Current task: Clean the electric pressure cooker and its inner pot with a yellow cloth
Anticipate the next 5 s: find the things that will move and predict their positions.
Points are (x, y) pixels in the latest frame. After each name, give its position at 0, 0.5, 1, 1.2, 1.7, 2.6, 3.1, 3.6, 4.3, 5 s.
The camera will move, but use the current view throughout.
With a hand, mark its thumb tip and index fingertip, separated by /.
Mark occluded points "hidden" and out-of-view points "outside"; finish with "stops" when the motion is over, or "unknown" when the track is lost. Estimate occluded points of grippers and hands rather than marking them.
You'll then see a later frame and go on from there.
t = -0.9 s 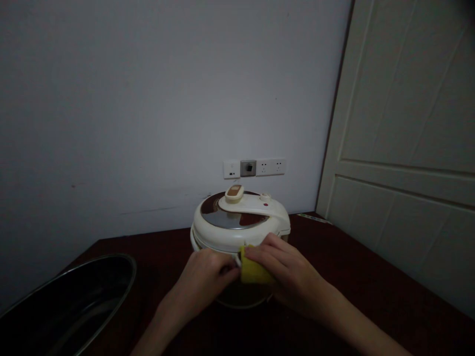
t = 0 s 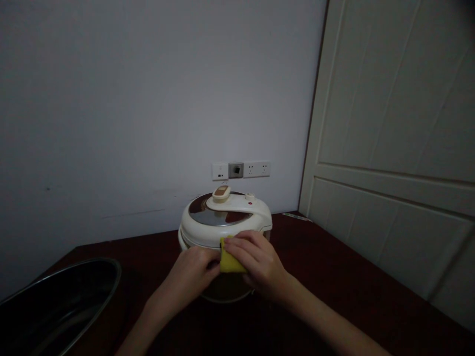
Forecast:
yellow cloth: (232, 257) (281, 202) (262, 213) (265, 199) (237, 187) (210, 215) (224, 243) (265, 241) (267, 255) (209, 256)
left hand: (222, 263)/(223, 272) (228, 258)/(226, 253) (239, 262)/(242, 244) (237, 262)/(241, 246) (202, 232)/(202, 211) (170, 213)/(181, 207) (167, 212)/(176, 209) (195, 219)/(192, 206) (194, 219)/(193, 207) (185, 217)/(193, 210)
right hand: (244, 258)/(226, 246) (272, 204)/(271, 198) (259, 217)/(256, 204) (259, 198)/(256, 199) (236, 188)/(239, 193) (191, 237)/(187, 232) (197, 262)/(192, 251) (266, 256)/(264, 239) (266, 255)/(265, 245) (190, 283)/(181, 269)

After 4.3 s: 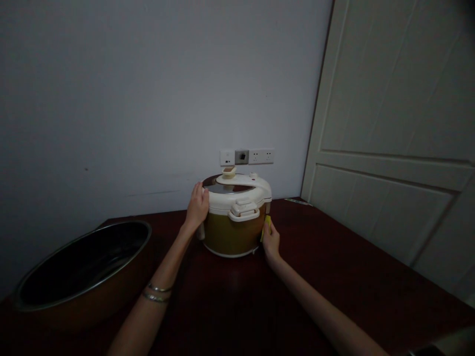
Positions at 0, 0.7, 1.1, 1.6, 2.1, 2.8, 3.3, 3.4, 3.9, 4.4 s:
yellow cloth: (266, 225) (218, 219) (228, 239) (228, 251) (211, 242) (256, 251) (268, 240) (280, 235) (271, 238) (258, 264)
left hand: (206, 190)/(205, 183) (199, 188)/(205, 185) (200, 188)/(205, 185) (200, 187)/(205, 186) (201, 187)/(205, 186) (200, 189)/(205, 184) (200, 189)/(204, 184) (200, 189)/(204, 184) (193, 211)/(193, 205) unknown
right hand: (265, 224)/(265, 219) (204, 237)/(196, 228) (217, 254)/(206, 248) (217, 267)/(209, 263) (199, 257)/(193, 252) (254, 272)/(239, 273) (274, 245)/(267, 240) (278, 237)/(275, 228) (265, 233)/(266, 242) (261, 268)/(254, 259)

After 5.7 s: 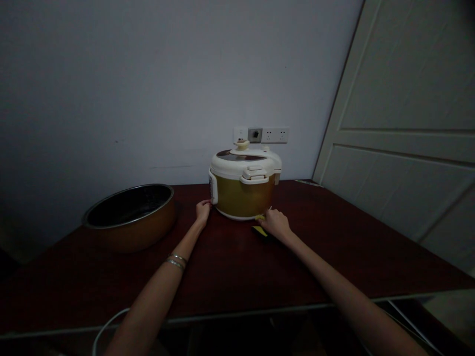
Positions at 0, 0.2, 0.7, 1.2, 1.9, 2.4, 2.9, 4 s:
yellow cloth: (260, 225) (268, 226) (269, 216) (272, 215) (265, 222) (237, 223) (203, 192) (229, 208)
left hand: (210, 198)/(209, 198) (210, 197)/(209, 197) (208, 200)/(211, 196) (209, 200)/(211, 197) (209, 204)/(211, 196) (221, 213)/(223, 221) (203, 185)/(201, 187) (228, 214)/(235, 214)
right hand: (256, 220)/(263, 220) (266, 219)/(272, 220) (267, 210)/(270, 207) (273, 210)/(273, 211) (266, 218)/(263, 218) (242, 225)/(238, 218) (247, 233)/(239, 225) (264, 241)/(252, 238)

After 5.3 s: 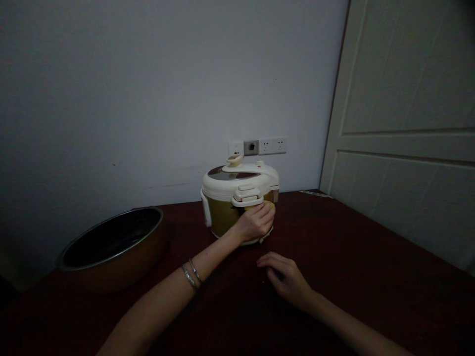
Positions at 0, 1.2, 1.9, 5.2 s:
yellow cloth: (256, 208) (240, 234) (233, 283) hidden
gold and white electric pressure cooker: (239, 207) (239, 207) (239, 207) (228, 200)
hinged pressure cooker lid: (238, 176) (238, 176) (238, 176) (228, 176)
left hand: (270, 222)/(274, 216) (252, 258)/(257, 254) (225, 287)/(249, 282) (201, 165)/(195, 186)
right hand: (270, 269)/(258, 270) (268, 272)/(256, 274) (278, 239)/(272, 236) (263, 162)/(265, 175)

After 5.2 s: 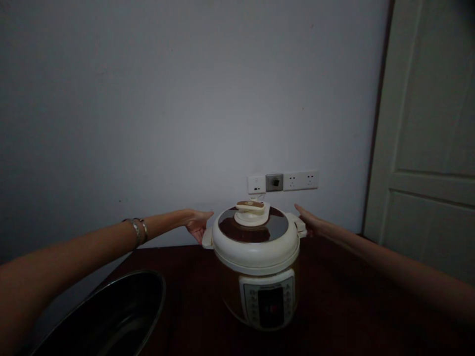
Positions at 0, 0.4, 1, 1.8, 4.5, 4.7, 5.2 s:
hinged pressure cooker lid: (254, 229) (253, 229) (253, 230) (252, 232) (334, 180) stops
left hand: (219, 211)/(211, 239) (213, 211)/(208, 239) (219, 190)/(219, 189) (246, 210)/(249, 206) (212, 233)/(212, 239) (210, 230)/(211, 235) (139, 244)/(141, 238)
right hand: (295, 206)/(299, 225) (301, 208)/(300, 226) (310, 190)/(300, 186) (253, 215)/(252, 210) (344, 198)/(341, 191) (349, 209)/(345, 202) unknown

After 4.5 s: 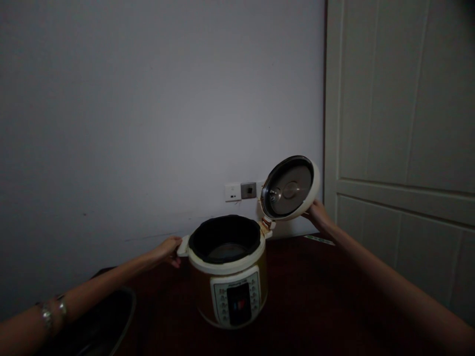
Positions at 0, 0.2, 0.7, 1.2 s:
left hand: (188, 241)/(188, 248) (186, 239)/(187, 244) (108, 259)/(110, 253) outside
right hand: (300, 202)/(298, 197) (303, 211)/(301, 205) unknown

